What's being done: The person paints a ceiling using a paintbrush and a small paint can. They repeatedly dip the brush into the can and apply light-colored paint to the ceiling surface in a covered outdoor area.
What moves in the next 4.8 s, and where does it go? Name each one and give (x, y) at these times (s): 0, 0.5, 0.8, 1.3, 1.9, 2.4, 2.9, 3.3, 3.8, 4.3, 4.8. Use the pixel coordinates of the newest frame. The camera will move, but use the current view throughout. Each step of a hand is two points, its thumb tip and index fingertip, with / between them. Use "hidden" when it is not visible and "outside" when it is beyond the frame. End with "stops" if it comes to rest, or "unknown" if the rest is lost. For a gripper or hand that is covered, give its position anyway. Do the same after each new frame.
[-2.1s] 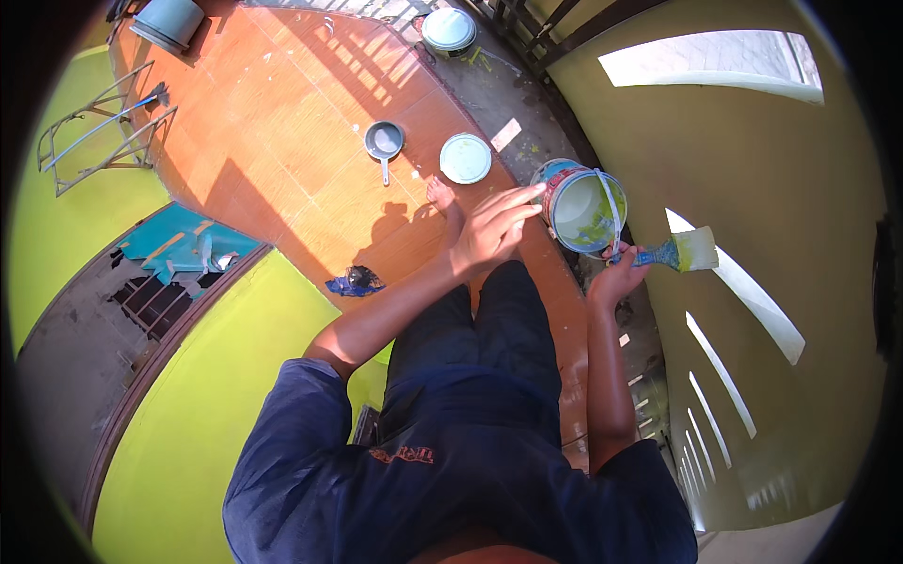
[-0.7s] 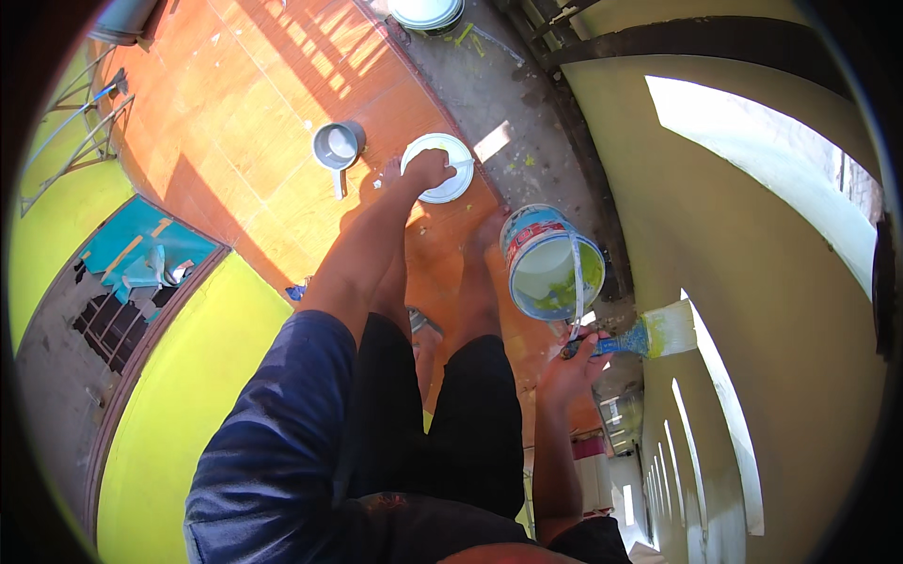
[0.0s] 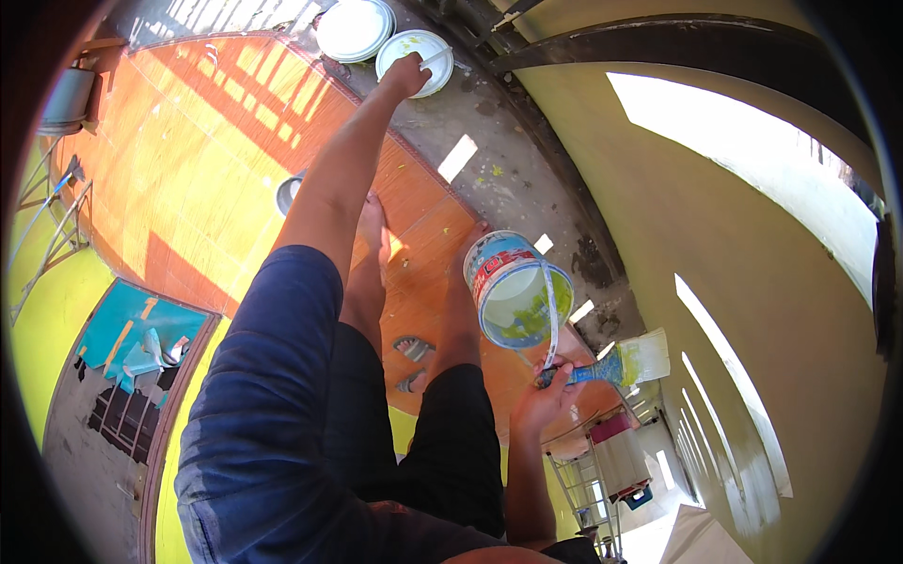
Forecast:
open paint can with handle: (519, 292) (524, 312) (558, 383) (604, 482) (653, 501) outside outside outside outside outside outside
blue-handled paintbrush: (617, 365) (627, 382) (661, 435) (690, 463) (693, 487) (671, 509) hidden hidden hidden outside outside
left hand: (427, 72)/(417, 63) (372, 258)/(368, 239) (339, 346)/(344, 324) (636, 503)/(627, 477) (672, 505)/(667, 490) outside/(686, 548) outside unknown
right hand: (570, 366)/(571, 361) (575, 380)/(578, 371) (607, 432)/(610, 417) (637, 478)/(640, 458) (649, 507)/(653, 492) (672, 516)/(687, 498) outside/(638, 553) outside outside outside unknown

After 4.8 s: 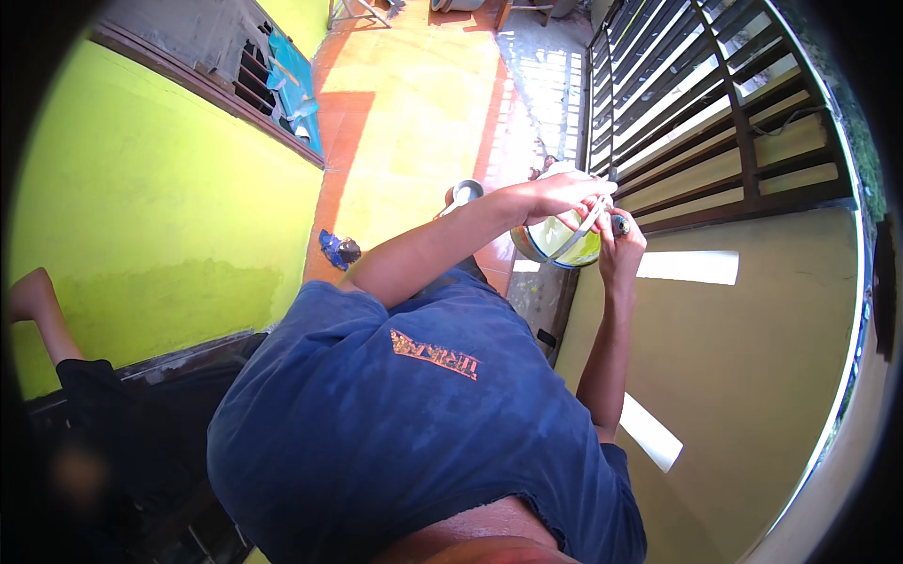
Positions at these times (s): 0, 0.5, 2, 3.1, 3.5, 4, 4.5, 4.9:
open paint can with handle: (560, 227) (580, 238) (569, 343) (558, 384) (580, 372) (576, 332) (580, 360) (575, 371)
blue-handled paintbrush: (614, 226) (618, 252) (600, 359) (553, 406) (582, 553) outside outside outside
left hand: (607, 187)/(609, 208) (626, 203)/(620, 228) (616, 336)/(604, 342) (599, 371)/(589, 378) (621, 368)/(604, 377) (615, 343)/(597, 347) (617, 358)/(599, 362) (613, 370)/(596, 374)
right hand: (604, 217)/(609, 215) (624, 244)/(624, 244) (602, 355)/(602, 352) (531, 445)/(534, 435) (533, 554)/(543, 547) outside outside outside

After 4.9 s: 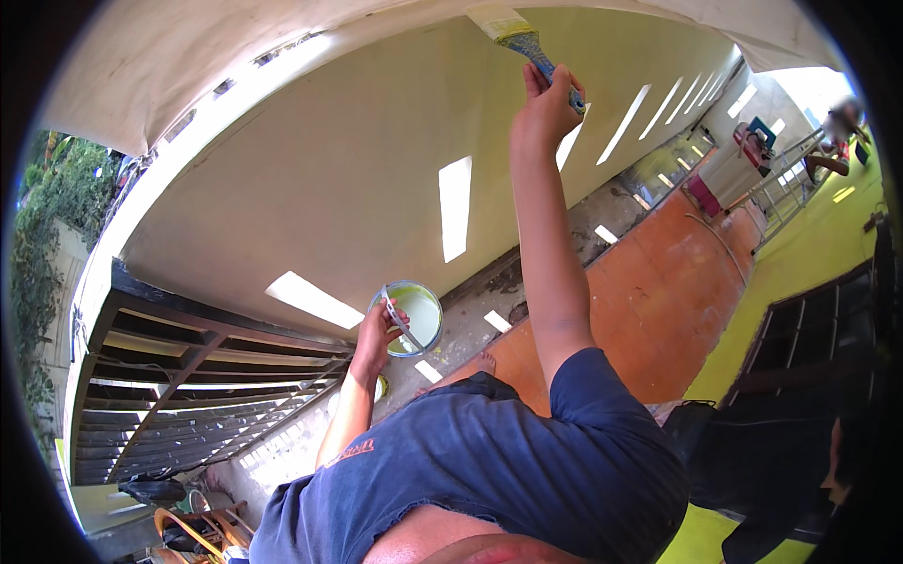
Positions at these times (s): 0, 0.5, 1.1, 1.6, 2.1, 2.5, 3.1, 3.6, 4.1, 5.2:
blue-handled paintbrush: (523, 44) (520, 50) (489, 128) (505, 65) (490, 172) (496, 98) (478, 37) (463, 159) (462, 67) (456, 173)
right hand: (560, 76)/(557, 79) (558, 78)/(555, 81) (522, 143)/(521, 146) (538, 93)/(539, 96) (517, 175)/(518, 178) (530, 120)/(532, 125) (519, 57)/(522, 61) (492, 162)/(494, 166) (507, 79)/(507, 85) (480, 181)/(478, 182)

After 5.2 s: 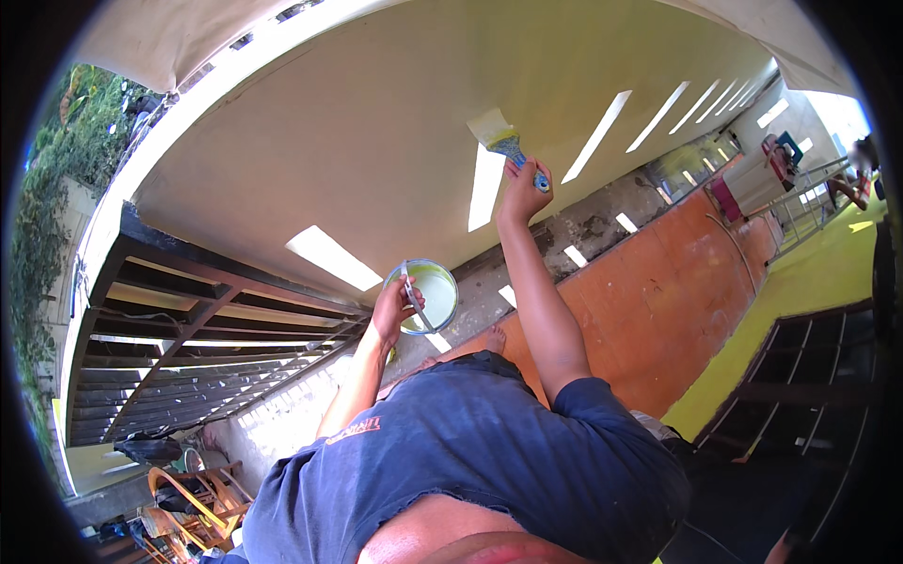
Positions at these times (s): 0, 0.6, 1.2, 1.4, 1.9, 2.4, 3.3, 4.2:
open paint can with handle: (423, 296) (421, 299) (423, 298) (424, 299) (427, 295) (418, 302) (399, 310) (401, 305)
blue-handled paintbrush: (506, 145) (519, 80) (516, 121) (528, 115) (503, 130) (494, 109) (490, 124) (545, 24)
left hand: (400, 276)/(415, 280) (399, 277)/(413, 280) (400, 277)/(414, 281) (401, 277)/(416, 282) (404, 275)/(419, 279) (397, 279)/(412, 284) (376, 288)/(392, 292) (379, 281)/(393, 286)
right hand: (531, 157)/(529, 157) (554, 104)/(552, 103) (545, 133)/(543, 133) (556, 137)/(553, 137) (532, 137)/(529, 136) (522, 128)/(520, 126) (517, 143)/(514, 141) (587, 53)/(582, 51)

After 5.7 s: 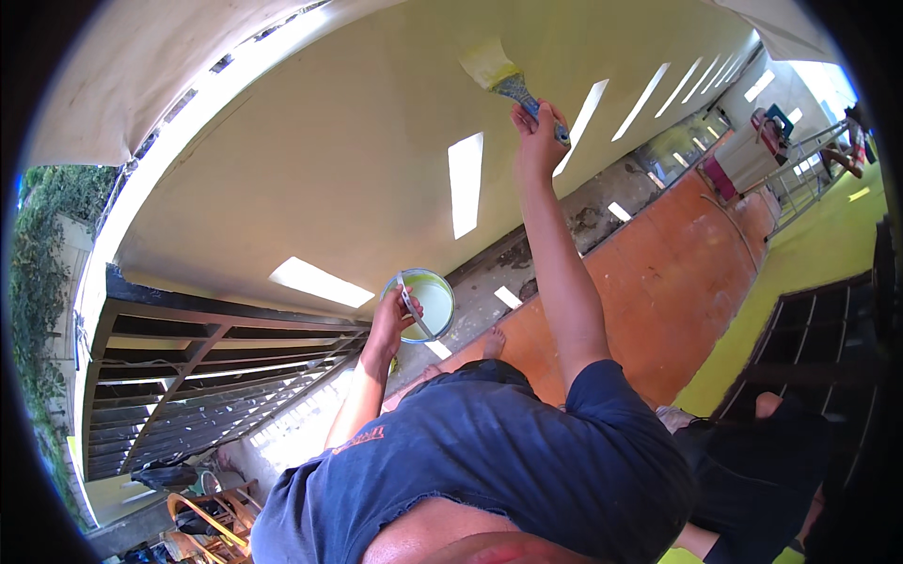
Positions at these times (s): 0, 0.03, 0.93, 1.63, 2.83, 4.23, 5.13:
open paint can with handle: (420, 306) (421, 305) (429, 294) (420, 303) (388, 323) (382, 338) (382, 344)
blue-handled paintbrush: (511, 86) (508, 104) (509, 138) (489, 92) (449, 178) (444, 189) (453, 211)
left hand: (397, 287)/(412, 291) (397, 287)/(412, 291) (406, 277)/(421, 281) (396, 284)/(411, 288) (366, 305)/(381, 307) (359, 328)/(374, 329) (359, 332)/(372, 336)
right hand: (547, 102)/(543, 100) (541, 120)/(537, 118) (538, 147)/(535, 146) (525, 114)/(522, 112) (477, 174)/(475, 174) (465, 178)/(460, 181) (470, 216)/(467, 215)

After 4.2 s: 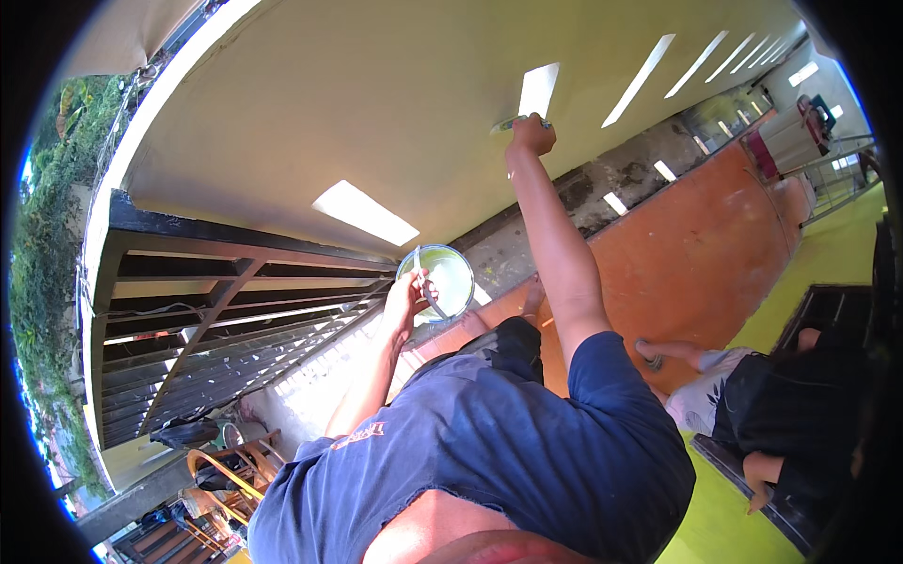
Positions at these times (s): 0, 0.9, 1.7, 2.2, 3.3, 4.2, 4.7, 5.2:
open paint can with handle: (437, 282) (439, 288) (444, 281) (440, 282) (461, 278) (548, 235) (508, 261) (525, 266)
blue-handled paintbrush: (509, 125) (518, 150) outside (515, 155) (518, 164) (476, 225) (468, 234) (464, 257)
left hand: (414, 270)/(428, 272) (414, 274)/(427, 279) (418, 266)/(433, 271) (418, 267)/(433, 272) (441, 259)/(450, 258) (502, 230)/(515, 226) (496, 236)/(508, 241) (489, 253)/(504, 256)
right hand: (533, 116)/(527, 119) (536, 157)/(532, 155) (596, 6)/(588, 2) (531, 149)/(529, 147) (537, 167)/(532, 167) (526, 223)/(510, 223) unknown

